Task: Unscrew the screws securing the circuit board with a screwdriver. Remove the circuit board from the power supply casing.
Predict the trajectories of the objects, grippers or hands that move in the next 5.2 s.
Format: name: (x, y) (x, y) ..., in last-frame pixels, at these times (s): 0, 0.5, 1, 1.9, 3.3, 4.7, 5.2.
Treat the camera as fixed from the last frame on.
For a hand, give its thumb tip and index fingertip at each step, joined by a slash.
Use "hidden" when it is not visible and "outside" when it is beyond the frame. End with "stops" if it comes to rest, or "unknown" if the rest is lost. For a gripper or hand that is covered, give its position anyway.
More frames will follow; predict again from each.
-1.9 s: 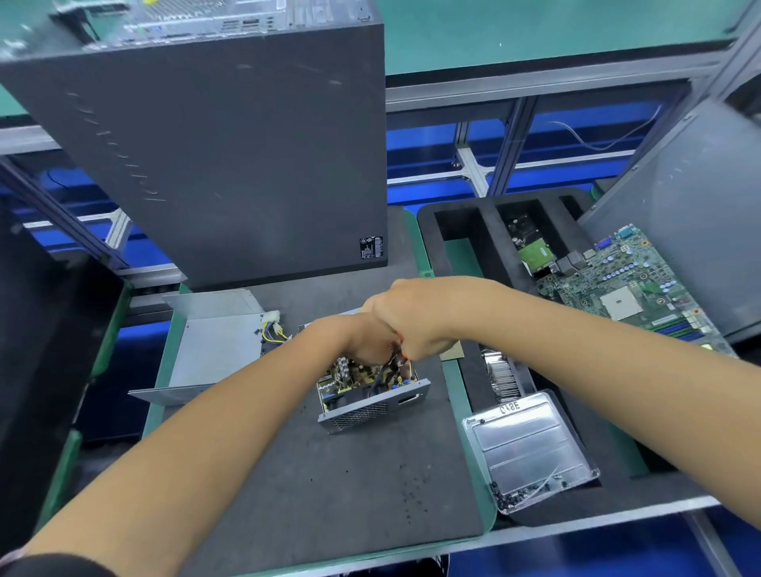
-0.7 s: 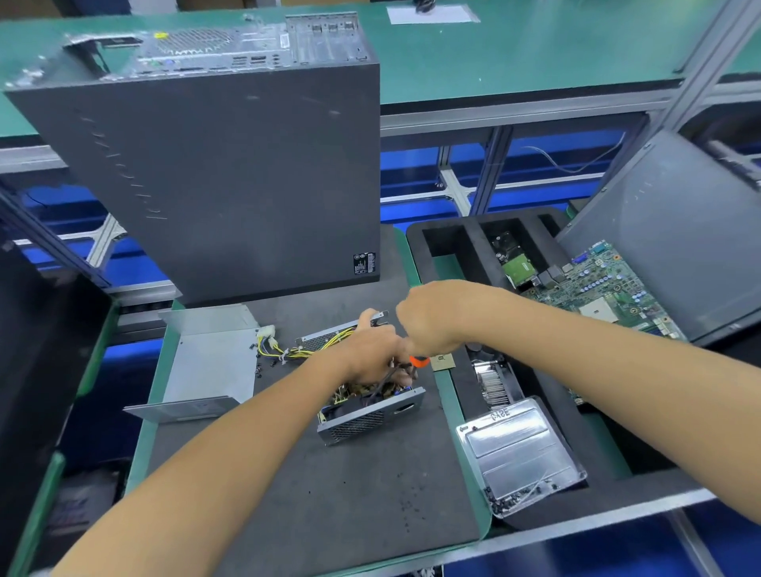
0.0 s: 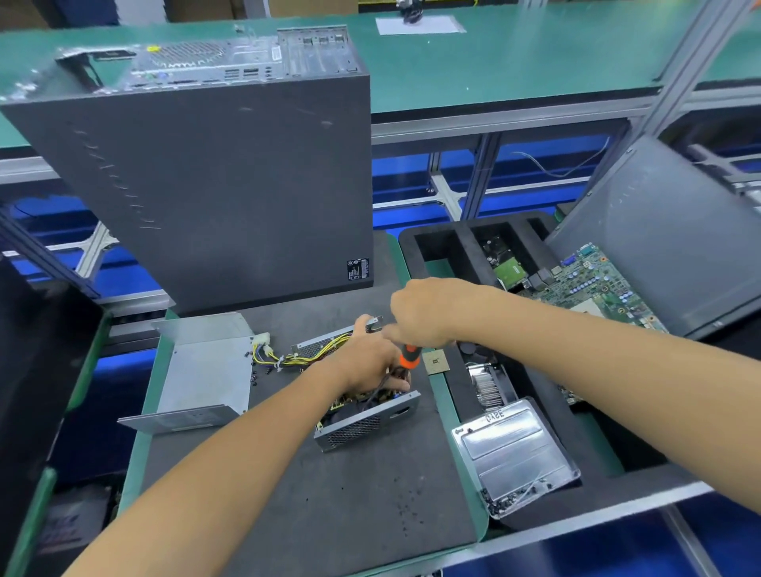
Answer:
orange and black screwdriver: (408, 360) (410, 361) (406, 361) (406, 363) (441, 361) (391, 357) (389, 352)
left hand: (410, 377)/(402, 372) (392, 373)/(388, 368) (391, 372)/(392, 376) (387, 370)/(388, 374) (409, 351)/(409, 346) (279, 344)/(284, 344) (297, 310)/(302, 315)
right hand: (383, 324)/(419, 328) (419, 348)/(403, 349) (409, 354)/(402, 340) (406, 344)/(403, 338) (436, 339)/(434, 327) (376, 336)/(371, 327) (363, 335)/(365, 303)

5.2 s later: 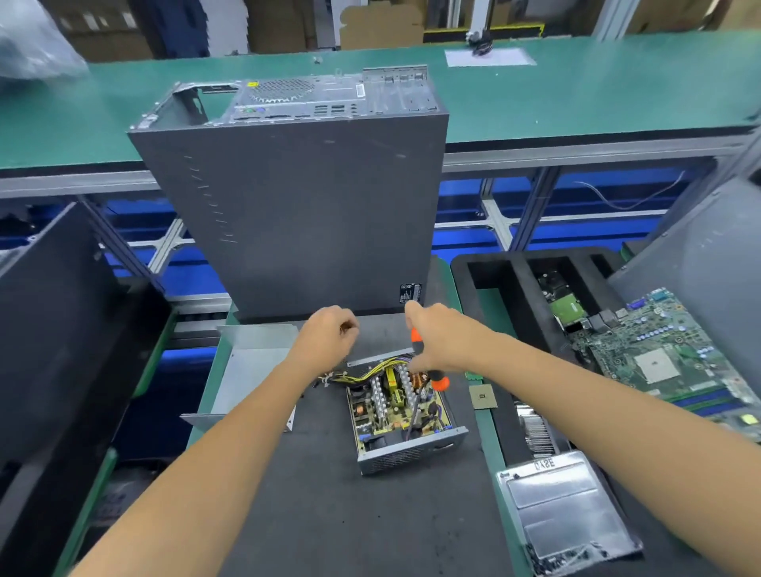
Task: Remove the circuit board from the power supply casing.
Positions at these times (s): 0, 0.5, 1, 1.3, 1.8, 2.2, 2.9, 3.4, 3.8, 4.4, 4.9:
orange and black screwdriver: (438, 382) (453, 360) (443, 379) (440, 376) (447, 379) (445, 379) (438, 377) (443, 375) (440, 375) (442, 375) (448, 380)
left hand: (349, 327)/(353, 333) (392, 349)/(393, 350) (420, 427)/(411, 407) (405, 436)/(398, 429) (394, 434)/(398, 425) (394, 430)/(395, 422) (420, 383)/(421, 387) (438, 423)/(438, 408) (425, 397)/(436, 404) (420, 398)/(437, 404) (430, 468)/(414, 428)
right hand: (413, 361)/(418, 330) (434, 322)/(442, 321) (430, 338)/(420, 331) (424, 330)/(428, 338) (426, 350)/(432, 344) (430, 348)/(427, 343) (443, 386)/(452, 369) (447, 382)/(454, 373) (445, 381)/(449, 374) (444, 385)/(462, 385) (439, 386)/(456, 371)

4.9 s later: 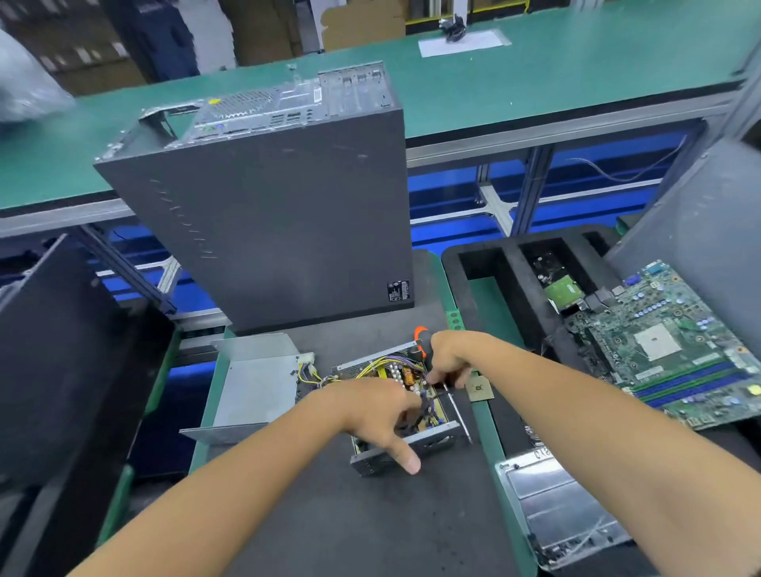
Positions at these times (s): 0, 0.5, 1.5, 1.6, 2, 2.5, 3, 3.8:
open power supply unit with circuit board: (398, 407) (391, 405) (376, 370) stops
orange and black screwdriver: (438, 372) (447, 373) (400, 308) (401, 308) (400, 311) (397, 311) (362, 307) (359, 315)
left hand: (416, 463)/(400, 424) (388, 414)/(377, 399) (352, 341)/(360, 340) (341, 338)/(351, 335) (335, 339)/(323, 354) (334, 340)/(337, 345) (328, 357)/(344, 341) (326, 361)/(344, 348)
right hand: (428, 379)/(446, 362) (437, 371)/(443, 371) (382, 329)/(403, 318) (386, 326)/(406, 316) (384, 326)/(404, 315) (387, 325)/(400, 319) (347, 328)/(365, 319) (341, 335)/(362, 323)

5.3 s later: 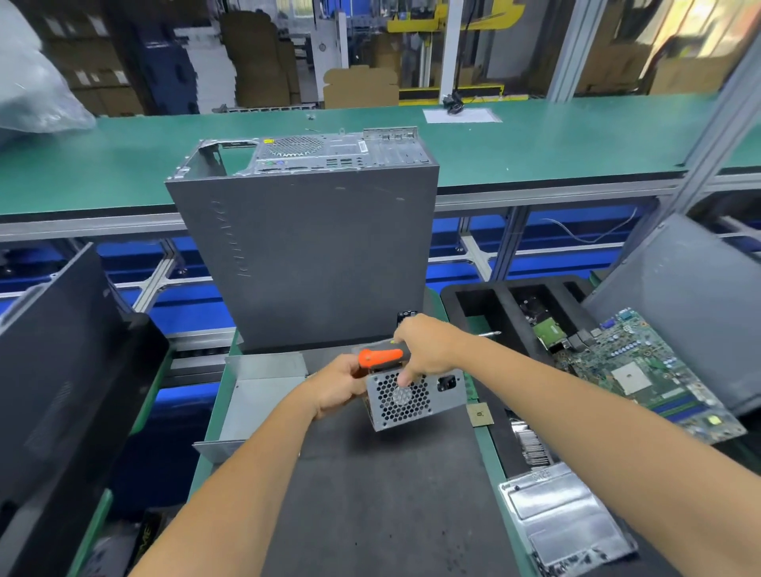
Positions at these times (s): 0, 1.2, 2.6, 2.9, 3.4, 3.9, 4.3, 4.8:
open power supply unit with circuit board: (415, 390) (404, 411) stops
orange and black screwdriver: (410, 352) (453, 374) (428, 404) (430, 410) (429, 411) (431, 409) (428, 423) (430, 427)
left hand: (381, 391)/(399, 359) (389, 429)/(387, 426) (392, 421)/(381, 415) (392, 423)/(386, 423) (384, 417)/(383, 424) stops
right hand: (393, 386)/(403, 353) (436, 346)/(443, 361) (417, 430)/(435, 413) (420, 443)/(424, 423) (419, 442)/(428, 419) (419, 442)/(432, 427) (422, 439)/(429, 428) (409, 436)/(425, 432)

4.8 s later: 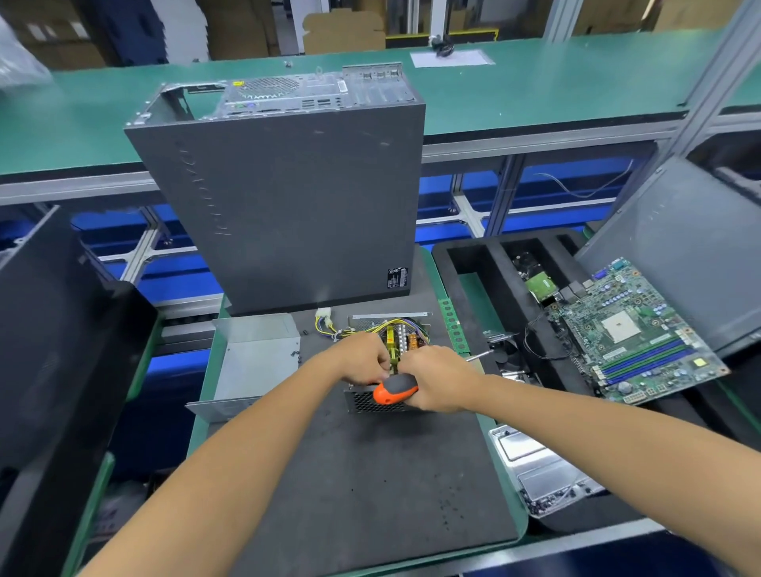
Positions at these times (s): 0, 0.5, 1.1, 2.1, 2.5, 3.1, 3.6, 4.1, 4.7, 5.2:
orange and black screwdriver: (421, 379) (424, 379) (426, 383) (429, 388) (428, 385) (454, 361) (449, 361) (439, 368) (441, 383) (439, 383)
left hand: (379, 373)/(375, 378) (384, 371)/(381, 375) (393, 376)/(382, 377) (390, 373)/(384, 376) (393, 372)/(388, 377) (398, 384)/(390, 383) (407, 375)/(393, 375) (398, 380)/(397, 384) stops
right hand: (401, 389)/(416, 384) (414, 386)/(426, 384) (411, 390)/(418, 380) (429, 389)/(420, 384) (410, 394)/(419, 386) (434, 383)/(452, 372) (421, 383)/(437, 376) (417, 403)/(438, 379) (422, 396)/(438, 386) (431, 399)/(437, 389)

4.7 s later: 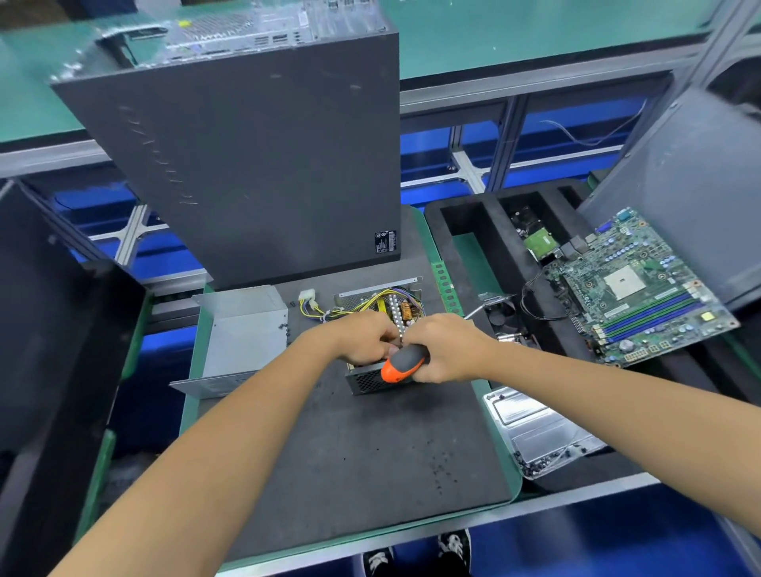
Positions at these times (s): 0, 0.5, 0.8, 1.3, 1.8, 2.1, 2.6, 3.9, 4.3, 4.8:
orange and black screwdriver: (429, 349) (427, 349) (433, 330) (448, 309) (441, 322) (442, 321) (441, 326) (442, 333) stops
left hand: (390, 348)/(379, 351) (389, 347)/(379, 353) (385, 349)/(379, 352) (399, 303)/(371, 316) (412, 331)/(422, 339) (421, 343)/(435, 349) (435, 349)/(430, 351) (414, 338)/(422, 343) (406, 332)/(412, 345) (397, 334)/(401, 344)
right hand: (410, 363)/(425, 353) (420, 366)/(425, 355) (407, 352)/(427, 346) (431, 294)/(448, 296) (430, 300)/(438, 306) (426, 307)/(437, 308) (446, 312)/(448, 294) (433, 337)/(444, 338) (433, 343)/(444, 343) (442, 338)/(439, 304)

